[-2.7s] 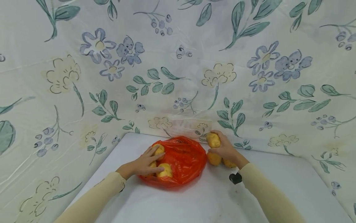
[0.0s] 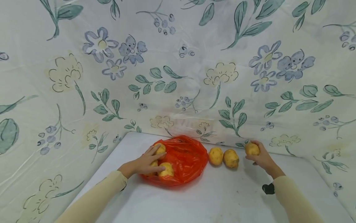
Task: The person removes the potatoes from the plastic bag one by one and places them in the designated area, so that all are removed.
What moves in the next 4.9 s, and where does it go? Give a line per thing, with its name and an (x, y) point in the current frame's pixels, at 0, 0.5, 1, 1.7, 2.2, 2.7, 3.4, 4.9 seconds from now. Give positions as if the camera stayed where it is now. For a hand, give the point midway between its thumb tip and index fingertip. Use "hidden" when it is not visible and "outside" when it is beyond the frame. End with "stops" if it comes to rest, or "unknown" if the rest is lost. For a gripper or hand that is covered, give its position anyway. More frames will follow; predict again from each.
brownish yellow potato: (252, 149) (250, 152) (247, 156) (248, 159) stops
right hand: (238, 148) (238, 150) (236, 156) (236, 157) (235, 158) (235, 157) (235, 158) (248, 147)

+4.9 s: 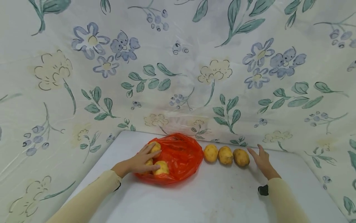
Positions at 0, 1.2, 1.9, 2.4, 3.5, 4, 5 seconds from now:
right hand: (243, 144) (220, 139) (201, 143) (191, 146) (169, 149) unknown

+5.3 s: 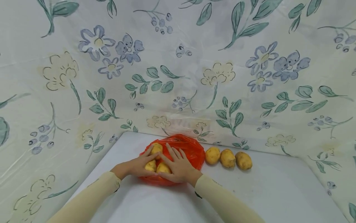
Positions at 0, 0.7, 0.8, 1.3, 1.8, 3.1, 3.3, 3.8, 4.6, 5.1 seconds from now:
large oval yellow potato: (164, 170) (164, 173) (164, 172) (165, 172) (163, 173) (166, 169) (169, 166) (171, 165) (176, 161) (184, 162)
right hand: (150, 162) (152, 170) (152, 170) (152, 171) (150, 171) (153, 168) (156, 165) (159, 163) (162, 161) (170, 161)

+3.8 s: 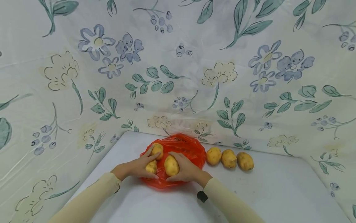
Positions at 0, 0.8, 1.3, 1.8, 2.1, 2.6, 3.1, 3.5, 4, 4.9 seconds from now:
large oval yellow potato: (171, 165) (176, 162) (185, 163) (190, 163) (194, 164) (201, 167) (207, 171) (209, 173) (211, 175) (211, 176)
right hand: (159, 164) (162, 162) (170, 161) (175, 162) (179, 163) (187, 166) (193, 169) (195, 172) (197, 173) (198, 173)

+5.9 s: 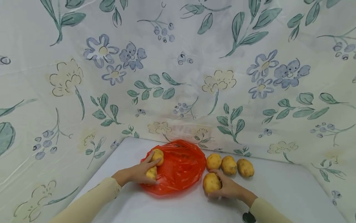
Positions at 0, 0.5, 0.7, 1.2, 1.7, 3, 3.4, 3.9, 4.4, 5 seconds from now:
left hand: (152, 169) (152, 169) (152, 169) (153, 168) (152, 168) (136, 174) (137, 175) unknown
right hand: (199, 179) (199, 179) (200, 179) (200, 179) (200, 180) (207, 178) (214, 175) (214, 169) (209, 165) (206, 164)

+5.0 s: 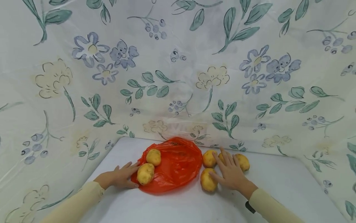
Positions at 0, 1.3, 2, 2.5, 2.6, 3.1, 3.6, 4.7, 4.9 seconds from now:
right hand: (202, 162) (188, 156) (185, 146) (167, 145) unknown

